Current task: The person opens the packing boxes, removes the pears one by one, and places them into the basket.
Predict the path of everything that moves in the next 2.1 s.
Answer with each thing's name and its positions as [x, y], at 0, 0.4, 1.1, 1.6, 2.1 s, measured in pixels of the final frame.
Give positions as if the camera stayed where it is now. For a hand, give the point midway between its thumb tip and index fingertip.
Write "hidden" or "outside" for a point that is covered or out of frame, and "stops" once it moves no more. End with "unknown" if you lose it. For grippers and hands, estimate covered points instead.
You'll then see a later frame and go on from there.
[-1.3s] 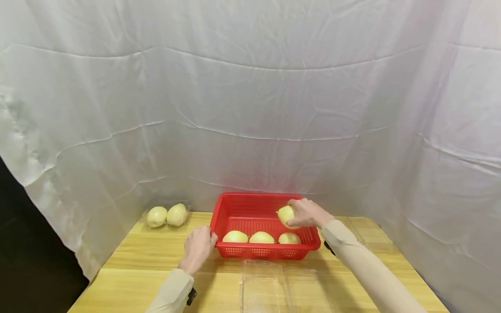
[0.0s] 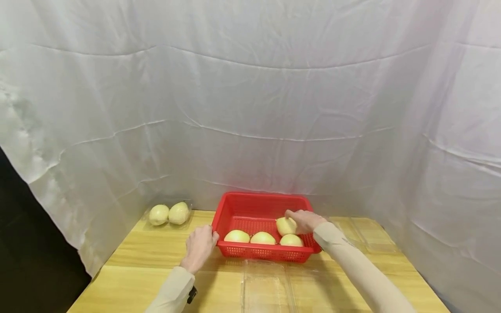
right hand: [291, 225] [292, 225] [294, 229] [292, 239] [287, 239]

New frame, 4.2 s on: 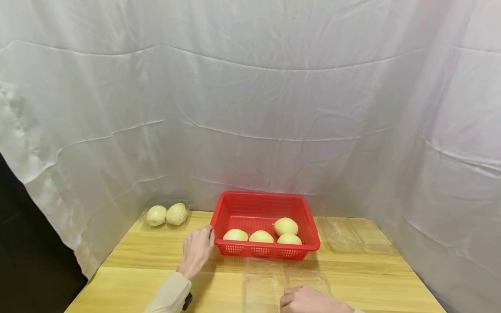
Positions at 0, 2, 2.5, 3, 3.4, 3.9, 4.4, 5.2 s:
clear plastic clamshell box: [286, 288] [341, 287] [365, 284] [371, 278] [376, 277] stops
left hand: [214, 232] [195, 235] [194, 236] [194, 238] [194, 239] [196, 243] [182, 228] [180, 221]
right hand: outside outside outside [380, 303] [374, 296] [335, 264] [312, 248] [309, 247]

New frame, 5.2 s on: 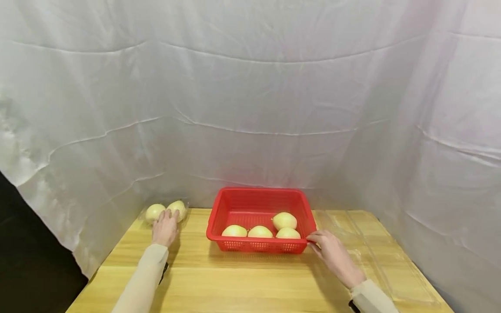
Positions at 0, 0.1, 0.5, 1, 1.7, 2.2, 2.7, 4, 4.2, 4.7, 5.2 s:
clear plastic clamshell box: [166, 213] [166, 213] [168, 215] [170, 223] [173, 226] [175, 235] [176, 244] [211, 285] [221, 286] [240, 288] [247, 287]
yellow pear: [155, 213] [155, 213] [158, 216] [158, 224] [163, 224] [165, 232] [167, 240] [204, 272] [215, 274] [240, 278] [246, 277]
yellow pear: [177, 210] [177, 210] [180, 214] [182, 222] [182, 226] [183, 239] [182, 250] [214, 297] [223, 299] [241, 304] [248, 303]
left hand: [179, 219] [180, 219] [182, 220] [185, 224] [166, 217] [166, 227] [167, 236] [205, 269] [216, 272] [234, 270] [239, 269]
right hand: [308, 241] [309, 242] [308, 242] [308, 242] [309, 242] [309, 242] [309, 242] [303, 243] [296, 250] [264, 286] [256, 299]

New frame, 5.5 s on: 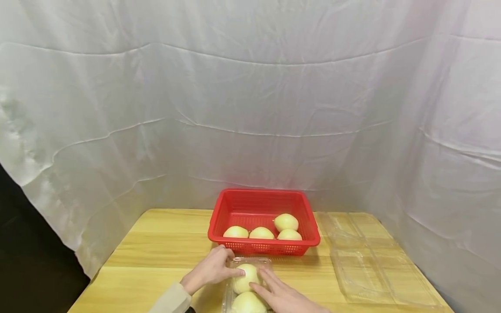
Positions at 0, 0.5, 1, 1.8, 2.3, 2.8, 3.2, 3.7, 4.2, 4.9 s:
clear plastic clamshell box: [247, 289] [248, 289] [248, 290] [249, 289] [249, 287] [250, 288] [250, 289] [252, 289] [254, 288] [265, 288]
left hand: [241, 268] [240, 268] [240, 270] [239, 264] [236, 279] [233, 290] [239, 301] [240, 309] [241, 298] [257, 278]
right hand: [254, 302] [253, 305] [253, 305] [253, 305] [251, 302] [253, 304] [252, 303] [254, 303] [258, 302] [291, 255]

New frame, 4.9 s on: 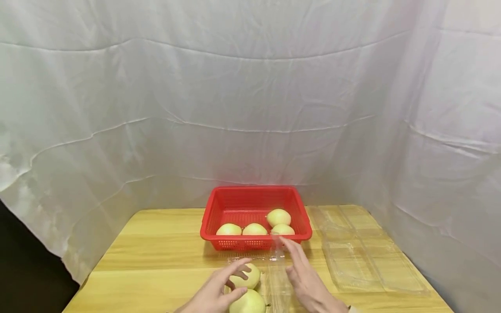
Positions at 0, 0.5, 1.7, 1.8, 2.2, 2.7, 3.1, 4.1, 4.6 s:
clear plastic clamshell box: [258, 284] [269, 286] stops
yellow pear: [245, 276] [245, 276] [245, 276] [245, 276] [245, 276] [245, 276] [245, 277] [245, 275] [241, 258]
left hand: [251, 274] [244, 284] [238, 278] [238, 277] [237, 268] [244, 267] [247, 276] [248, 280] [247, 260]
right hand: [283, 250] [297, 250] [290, 271] [288, 270] [286, 252] [295, 236] [295, 238] stops

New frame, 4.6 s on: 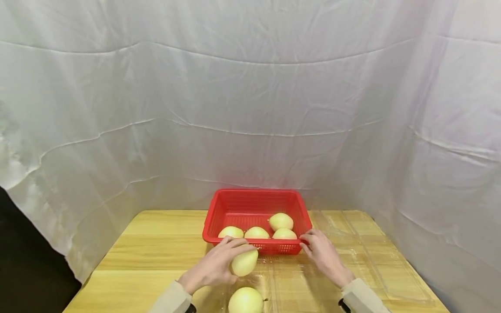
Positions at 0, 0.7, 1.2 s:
yellow pear: [243, 261] [235, 224] [230, 214]
left hand: [249, 263] [241, 223] [238, 213]

